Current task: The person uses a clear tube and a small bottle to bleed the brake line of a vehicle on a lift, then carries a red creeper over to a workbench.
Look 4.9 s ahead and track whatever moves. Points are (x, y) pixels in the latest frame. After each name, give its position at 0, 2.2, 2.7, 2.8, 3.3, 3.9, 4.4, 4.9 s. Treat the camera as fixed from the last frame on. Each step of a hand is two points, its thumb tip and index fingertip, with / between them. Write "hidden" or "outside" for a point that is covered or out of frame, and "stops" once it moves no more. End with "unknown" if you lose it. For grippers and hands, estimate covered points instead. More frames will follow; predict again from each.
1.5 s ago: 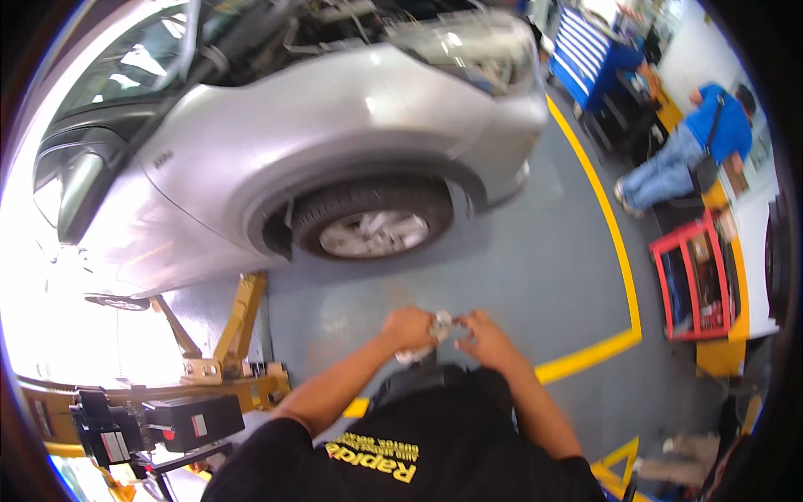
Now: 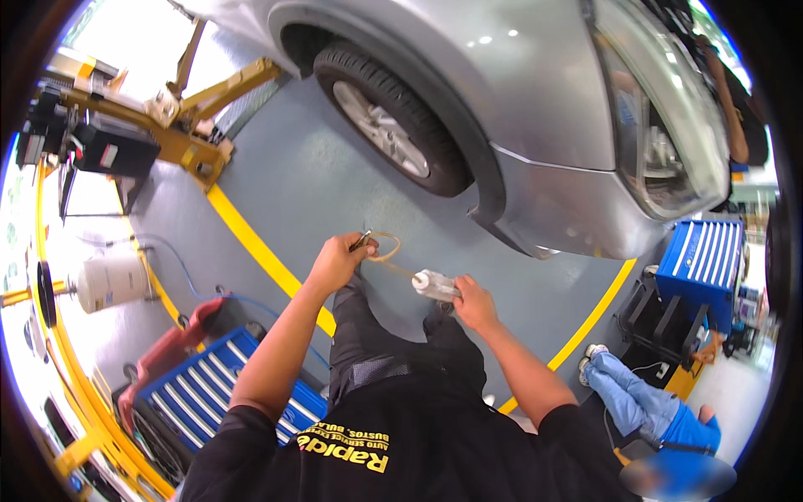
small white plastic bottle: (435, 286) (425, 225) stops
yellowish clear tube: (386, 255) (386, 256) (381, 246) (384, 249) (385, 254) (390, 251) (381, 247) (369, 225)
small metal wrench: (359, 242) (385, 219) (369, 237) (369, 240) (365, 246) (367, 239) (364, 229) (356, 175)
left hand: (371, 249)/(371, 249) (397, 228)/(393, 227) (378, 246)/(372, 244) (379, 247)/(373, 245) (375, 253)/(369, 253) (375, 243)/(376, 242) (373, 231)/(373, 233) (363, 171)/(369, 179)
right hand: (455, 297)/(457, 287) (489, 174)/(493, 166) (496, 159)/(491, 144) stops

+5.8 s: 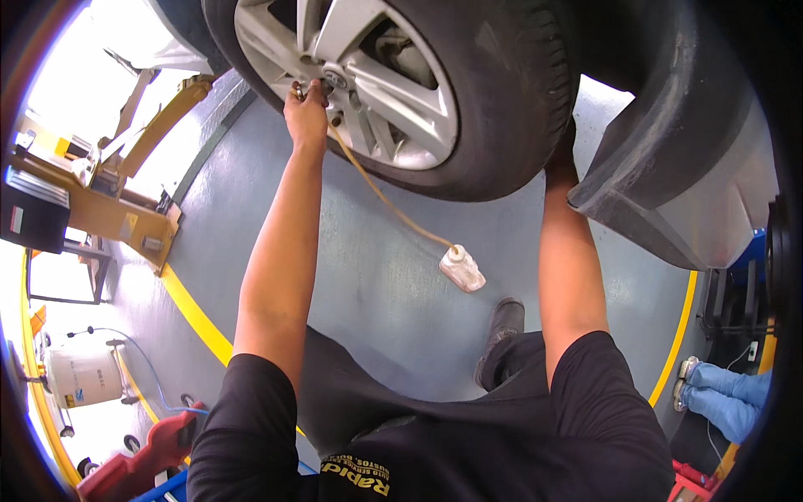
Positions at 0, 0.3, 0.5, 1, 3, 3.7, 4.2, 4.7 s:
yellowish clear tube: (386, 203) (397, 220) (370, 268) (352, 326) (359, 289) (359, 290) (373, 290) (413, 289)
red mechanic's creeper: (141, 462) (141, 462) (141, 462) (141, 462) hidden (69, 427) (199, 329) (236, 313)
small metal wrench: (299, 90) (315, 133) (332, 175) (191, 288) hidden hidden hidden hidden
car wheel with silver rim: (383, 75) (401, 70) (451, 115) stops
left hand: (318, 82)/(320, 88) (348, 140)/(354, 132) (335, 174)/(340, 177) (204, 305)/(202, 289) unknown
right hand: (549, 102)/(546, 91) (511, 184)/(509, 175) (476, 228)/(475, 221) (329, 269)/(338, 271) (355, 206)/(360, 214) (342, 224)/(347, 229) (384, 240)/(382, 249) (397, 226)/(400, 232)

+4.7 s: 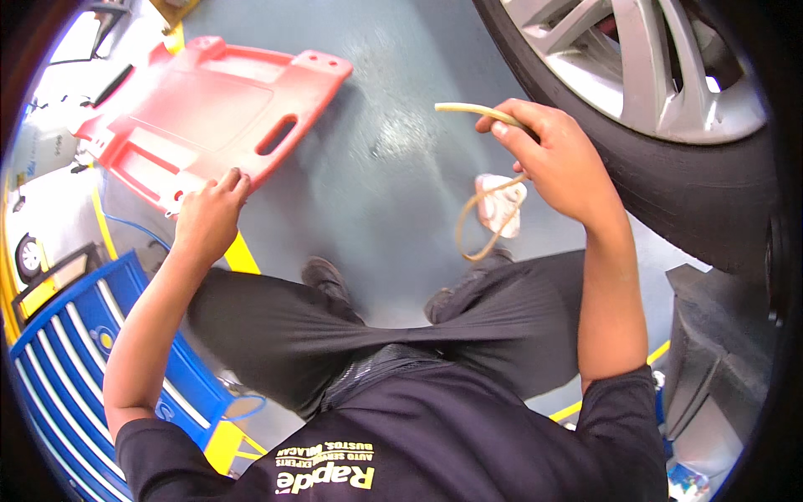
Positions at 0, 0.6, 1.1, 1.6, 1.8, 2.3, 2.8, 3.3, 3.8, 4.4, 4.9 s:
small white plastic bottle: (499, 205) (499, 205) (505, 205) (551, 249) (551, 302) (458, 341) (474, 353) (492, 348) (426, 309) (354, 166) (447, 115)
yellowish clear tube: (464, 220) (541, 184) (516, 248) (606, 234) (612, 287) (530, 314) (533, 319) (549, 308) (482, 257) (400, 105) (497, 76)
red mechanic's creeper: (207, 115) (251, 137) (253, 156) (338, 174) (363, 176) (365, 183) (400, 192) (436, 201) (461, 224) (499, 214) (518, 233)
small metal wrench: hidden hidden hidden hidden hidden (399, 266) (413, 274) (433, 292) (379, 250) (417, 277) (429, 276)
left hand: (227, 208)/(241, 177) (316, 226)/(319, 204) (365, 191)/(357, 181) (456, 266)/(455, 256) (489, 277)/(486, 274) (420, 294)/(450, 260) (409, 303)/(453, 296) (430, 308)/(459, 307) (411, 279)/(402, 257) (430, 278)/(448, 260) (446, 279)/(468, 265)
right hand: (506, 132)/(497, 137) (536, 220)/(542, 220) (510, 203)/(528, 201) (559, 247)/(574, 233) (561, 296)/(577, 282) (478, 336)/(498, 318) (484, 339)/(497, 326) (493, 329)/(507, 316) (436, 289)/(454, 276) (364, 145)/(387, 131) (451, 92)/(473, 84)

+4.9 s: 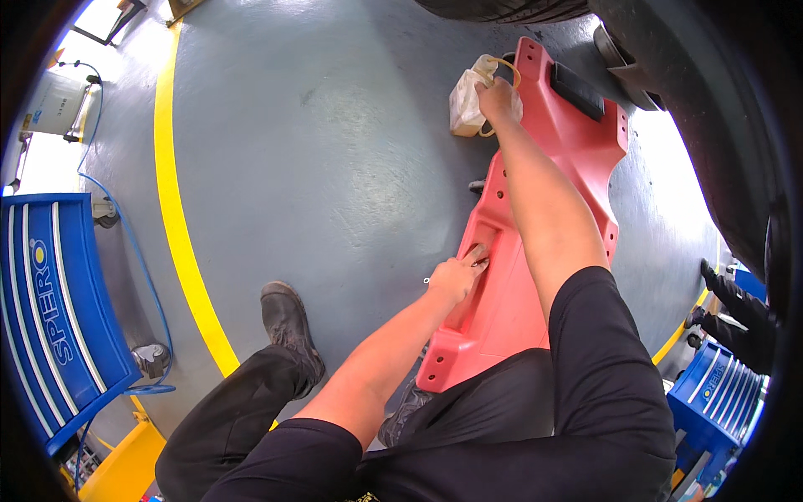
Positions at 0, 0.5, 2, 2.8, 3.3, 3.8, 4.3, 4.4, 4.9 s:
small white plastic bottle: (470, 100) (471, 98) (544, 119) stops
yellowish clear tube: (512, 72) (509, 71) (538, 155) (553, 134) (573, 114) (579, 117) (589, 127) (591, 130) (599, 163)
red mechanic's creeper: (533, 220) (542, 236) (537, 253) (554, 277) (570, 269) (529, 264) stops
small metal wrench: (442, 275) (453, 274) (471, 198) (505, 130) (520, 121) (541, 110) (572, 116) (581, 130) (619, 216)
left hand: (462, 275)/(484, 260) (474, 274)/(498, 265) (519, 159)/(509, 158) (545, 119)/(532, 120) (581, 80)/(563, 77) (586, 85)/(562, 81) (597, 106)/(572, 101) (599, 117)/(576, 113) (620, 165)/(595, 157)
right hand: (475, 82)/(490, 81) (484, 83)/(494, 86) (602, 277)/(616, 267) (596, 278)/(609, 273) (600, 272)/(613, 270) (597, 278)/(609, 273) (583, 168)/(578, 147) (575, 162)/(568, 133) (618, 159)/(606, 131)

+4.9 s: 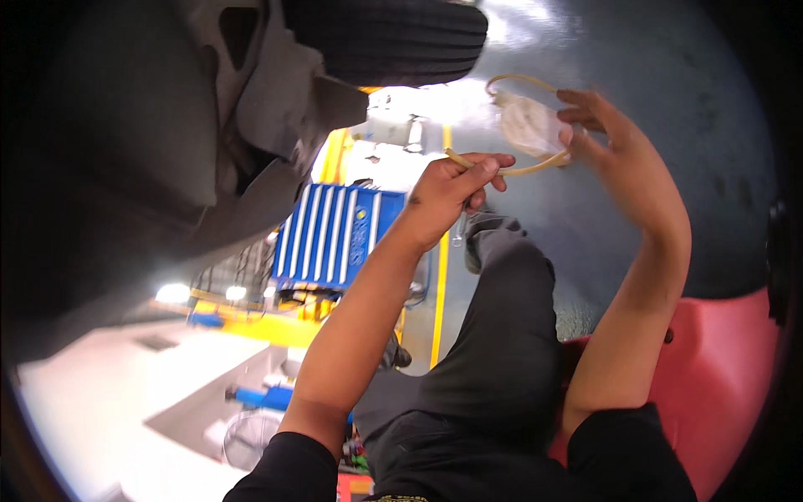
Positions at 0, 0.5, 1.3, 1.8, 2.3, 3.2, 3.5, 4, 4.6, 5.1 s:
yellowish clear tube: (552, 159) (618, 119) (584, 99) (586, 103) (535, 97) (573, 194) (619, 227) (397, 287) (494, 215) (482, 188)
red mechanic's creeper: (696, 383) (696, 383) (696, 383) (696, 383) (696, 383) (696, 383) (696, 383) (696, 383) hidden outside
small metal wrench: (460, 226) (491, 190) (356, 261) (295, 321) hidden hidden hidden (380, 333) (445, 206) (446, 161)
left hand: (500, 158)/(512, 160) (511, 79)/(515, 110) (382, 166)/(388, 146) (289, 266)/(296, 256) (239, 249)/(253, 241) (261, 239)/(263, 228) (235, 261)/(256, 263) (347, 282)/(363, 251) (434, 171)/(439, 154) (425, 126)/(448, 118)
right hand: (573, 131)/(570, 95) (531, 116)/(516, 92) (527, 114)/(510, 107) (531, 125)/(516, 113) (539, 136)/(523, 132) (544, 194)/(527, 190) (528, 305)/(509, 301) (414, 290)/(420, 273) (670, 390)/(682, 391) (684, 417)/(693, 421)

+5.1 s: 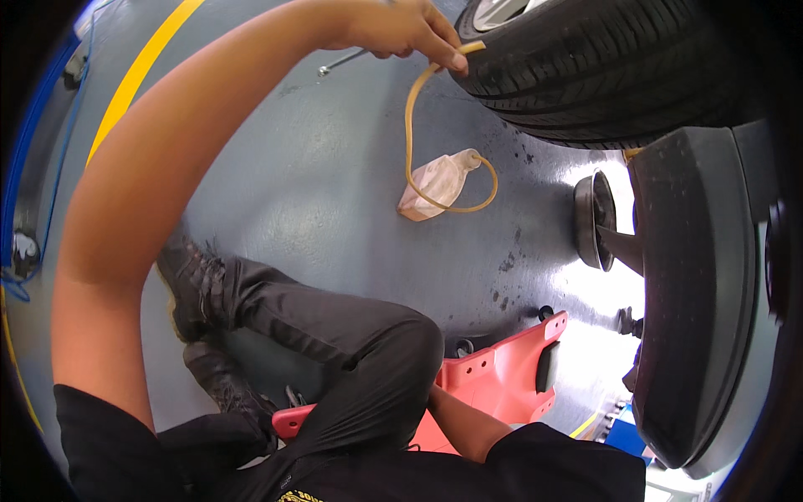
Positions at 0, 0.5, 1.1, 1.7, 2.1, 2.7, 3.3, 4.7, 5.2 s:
yellowish clear tube: (412, 182) (455, 113) (397, 105) (544, 117) (560, 114) (596, 51) (536, 65) (601, 43) (600, 45)
red mechanic's creeper: (470, 395) (484, 374) (487, 378) (668, 413) stops
small metal wrench: (343, 61) hidden hidden hidden hidden hidden outside hidden (611, 34)
left hand: (460, 59)/(440, 58) (524, 66)/(505, 63) (289, 62)/(291, 70) (520, 43)/(505, 56) (604, 69)/(573, 64) (614, 39)/(604, 47) outside (620, 31)/(614, 15) (626, 35)/(619, 22)
right hand: (412, 354)/(417, 355) (410, 350)/(414, 350) (392, 343)/(413, 339) (374, 275)/(375, 262) (505, 131)/(491, 131) (594, 45)/(605, 58) outside (622, 34)/(624, 43) (626, 40)/(627, 50)

